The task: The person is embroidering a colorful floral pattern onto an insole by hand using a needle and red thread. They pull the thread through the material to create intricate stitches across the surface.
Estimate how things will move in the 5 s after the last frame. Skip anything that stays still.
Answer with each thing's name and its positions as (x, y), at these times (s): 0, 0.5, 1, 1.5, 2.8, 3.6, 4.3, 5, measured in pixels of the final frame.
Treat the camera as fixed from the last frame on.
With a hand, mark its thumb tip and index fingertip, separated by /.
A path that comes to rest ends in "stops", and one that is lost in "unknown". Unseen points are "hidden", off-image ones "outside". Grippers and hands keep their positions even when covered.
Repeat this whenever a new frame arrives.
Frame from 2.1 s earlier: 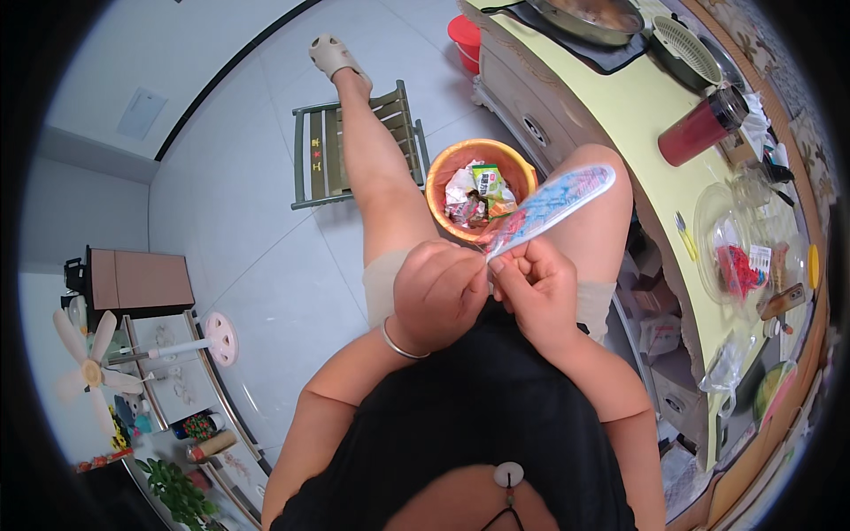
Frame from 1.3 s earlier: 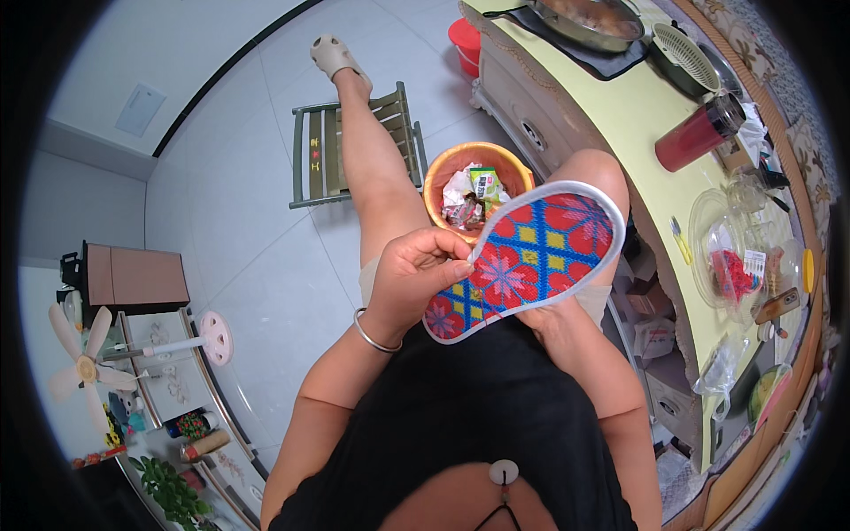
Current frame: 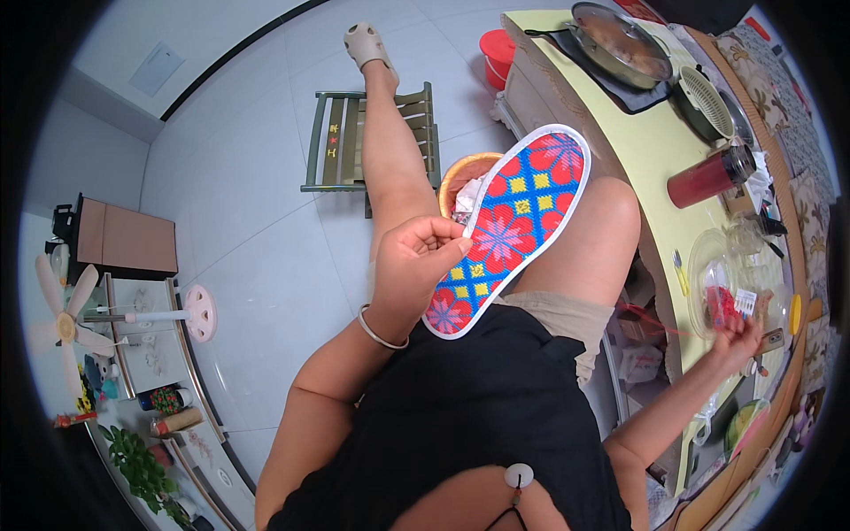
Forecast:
floral embroidered insole: (506, 231) (518, 243) (522, 239) (523, 242) (524, 243) (538, 256) (536, 273) (444, 240)
needle with red thread: (758, 319) (546, 265) (535, 262) (537, 266) (537, 262) hidden hidden (502, 267)
left hand: (465, 242)/(466, 235) (484, 254)/(487, 245) (483, 254)/(479, 243) (483, 254)/(481, 249) (488, 255)/(487, 248) (498, 266)/(499, 261) (499, 279)/(493, 278) (473, 255)/(478, 280)
right hand: (755, 320)/(755, 318) (553, 266)/(554, 257) (540, 265)/(549, 272) (541, 271)/(549, 275) (546, 267)/(552, 275) (529, 265)/(536, 235) (525, 283)/(534, 257) (518, 281)/(518, 271)

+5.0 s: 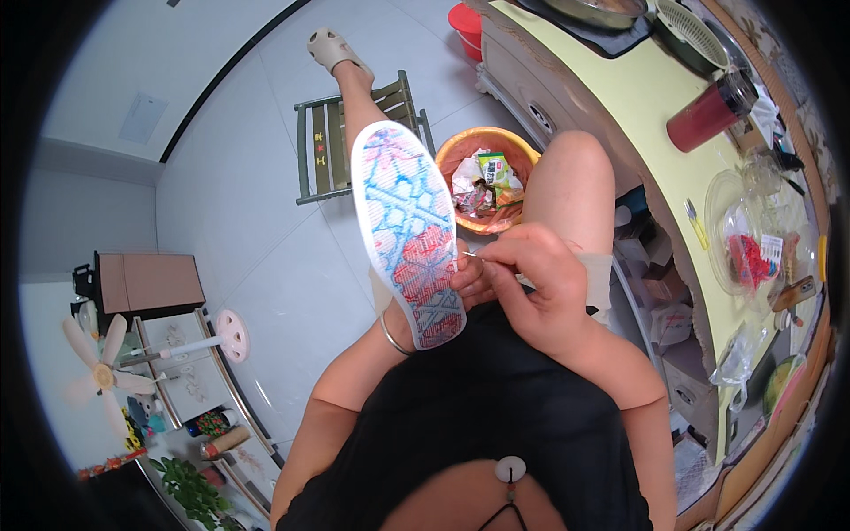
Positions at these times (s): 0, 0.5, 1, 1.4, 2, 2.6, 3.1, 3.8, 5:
floral embroidered insole: (412, 235) (399, 234) (401, 235) (411, 239) (411, 236) (528, 262) (534, 274) (536, 279) (516, 249)
needle with red thread: (471, 255) (453, 258) (456, 260) (463, 261) (466, 258) hidden hidden hidden hidden
left hand: (446, 245)/(456, 271) (443, 246)/(449, 262) (446, 249)/(451, 265) (449, 248)/(458, 265) (457, 257)/(457, 267) (485, 270)/(486, 268) (493, 279)/(494, 275) (492, 284)/(493, 281) (483, 265)/(479, 262)
right hand: (494, 267)/(489, 257) (487, 272)/(480, 269) (485, 275)/(483, 272) (494, 266)/(486, 262) (492, 272)/(488, 269) (522, 254)/(524, 225) (527, 252)/(530, 225) (528, 271)/(537, 233) (550, 222)/(553, 202)

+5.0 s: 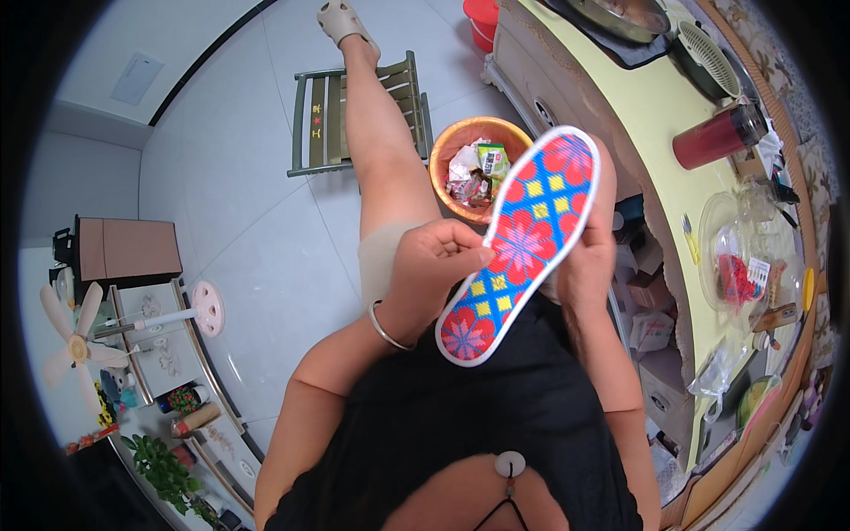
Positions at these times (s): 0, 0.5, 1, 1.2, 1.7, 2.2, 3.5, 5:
floral embroidered insole: (523, 242) (520, 209) (386, 156) (460, 172) (521, 203) (524, 205) (521, 205) (553, 228)
needle with red thread: hidden (487, 259) (790, 302) (773, 253) (506, 222) (505, 224) (505, 217) hidden
left hand: (488, 255)/(484, 252) (483, 231)/(478, 227) (363, 174)/(360, 178) (430, 190)/(428, 186) (482, 230)/(481, 218) (484, 233)/(480, 222) (474, 238)/(469, 226) (499, 238)/(502, 227)
right hand: (556, 219)/(560, 199) (502, 278)/(502, 267) (804, 313)/(799, 322) (770, 255)/(772, 243) (523, 232)/(527, 225) (519, 230)/(525, 226) (508, 242)/(515, 233) (530, 207)/(503, 194)

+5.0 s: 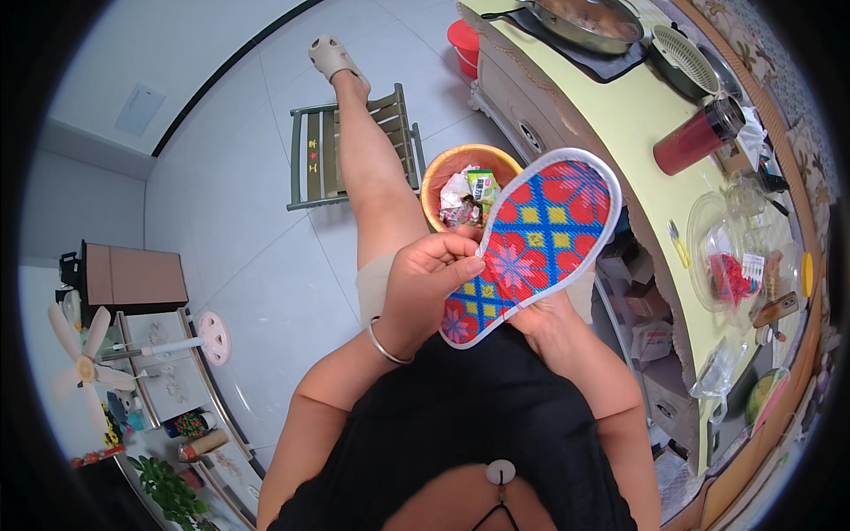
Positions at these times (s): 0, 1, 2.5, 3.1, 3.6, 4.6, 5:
floral embroidered insole: (529, 248) (459, 204) (498, 235) (442, 228) (414, 227) (439, 229) (435, 229)
needle with red thread: hidden (760, 293) hidden (488, 255) (440, 247) (459, 245) (455, 243)
left hand: (478, 261)/(481, 251) (421, 230)/(425, 224) (460, 259)/(464, 250) (446, 238)/(472, 236) (423, 239)/(446, 255) (431, 240)/(457, 249) (438, 242)/(458, 247)
right hand: (507, 230)/(482, 220) (764, 297)/(764, 295) (496, 253)/(493, 233) (502, 242)/(500, 236) (453, 256)/(456, 244) (464, 247)/(467, 243) (469, 250)/(472, 238)

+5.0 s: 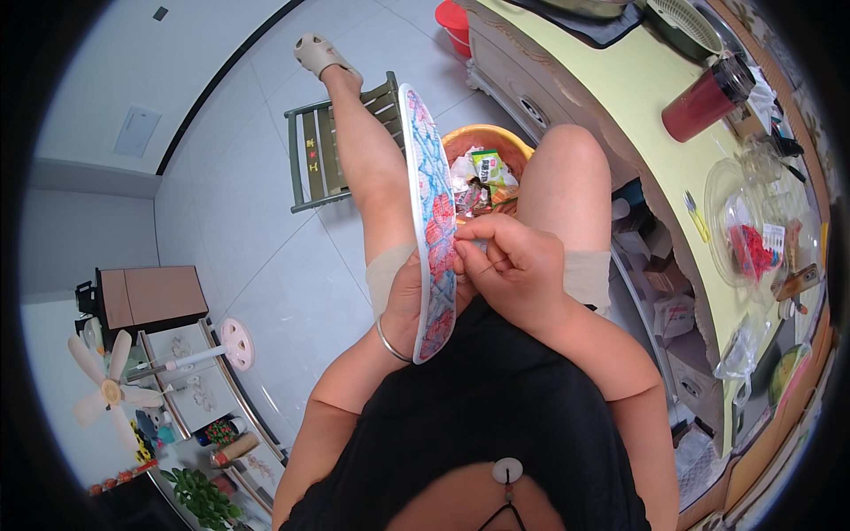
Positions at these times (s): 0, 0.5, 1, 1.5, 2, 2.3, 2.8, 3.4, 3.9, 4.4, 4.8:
floral embroidered insole: (433, 223) (412, 223) (411, 223) (429, 222) (480, 222) (489, 228) (488, 236) (491, 234) (492, 232) (496, 234) (500, 236)
left hand: (438, 237)/(460, 239) (425, 234)/(445, 234) (426, 232)/(445, 238) (438, 242)/(448, 240) (442, 243)/(456, 239) (453, 250)/(462, 247) (459, 258)/(466, 252) (460, 262)/(465, 254) (457, 261)/(463, 256) (459, 261)/(465, 255) (461, 262)/(472, 259)
right hand: (468, 243)/(470, 231) (459, 245)/(451, 246) (478, 268)/(467, 252) (480, 276)/(470, 252) (490, 281)/(483, 270) (509, 249)/(500, 245) (514, 231)/(512, 229) (518, 228)/(517, 231) (545, 217)/(536, 208) (523, 230)/(517, 219) (508, 245)/(503, 228)

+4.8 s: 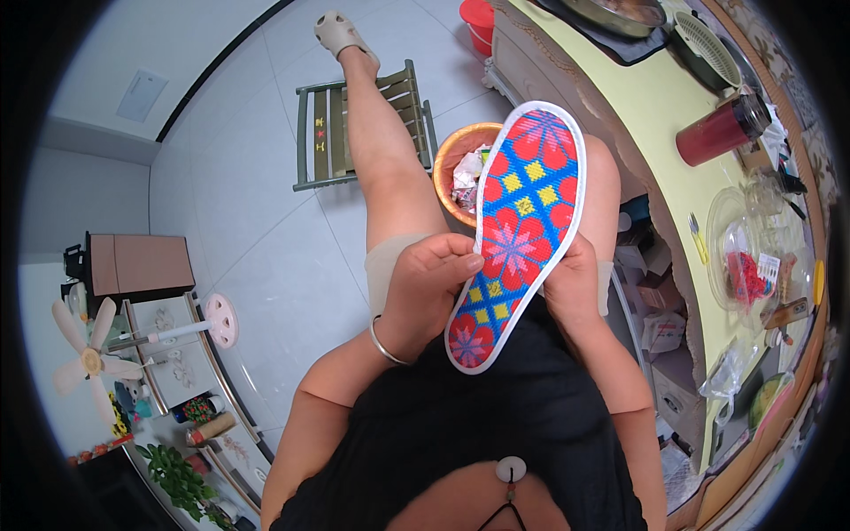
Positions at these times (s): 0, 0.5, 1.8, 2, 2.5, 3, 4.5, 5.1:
floral embroidered insole: (518, 235) (405, 231) (506, 244) (520, 254) (520, 256) (521, 252) (525, 258) (528, 260)
left hand: (477, 256)/(486, 255) (445, 239)/(447, 266) (471, 255)/(477, 259) (480, 268)/(484, 267) stops
right hand: (523, 244)/(520, 227) (486, 268)/(482, 258) (508, 252)/(503, 240) (512, 250)/(510, 223) (511, 243)/(513, 215) (512, 250)/(512, 219) (513, 250)/(515, 219) (520, 242)/(517, 218)

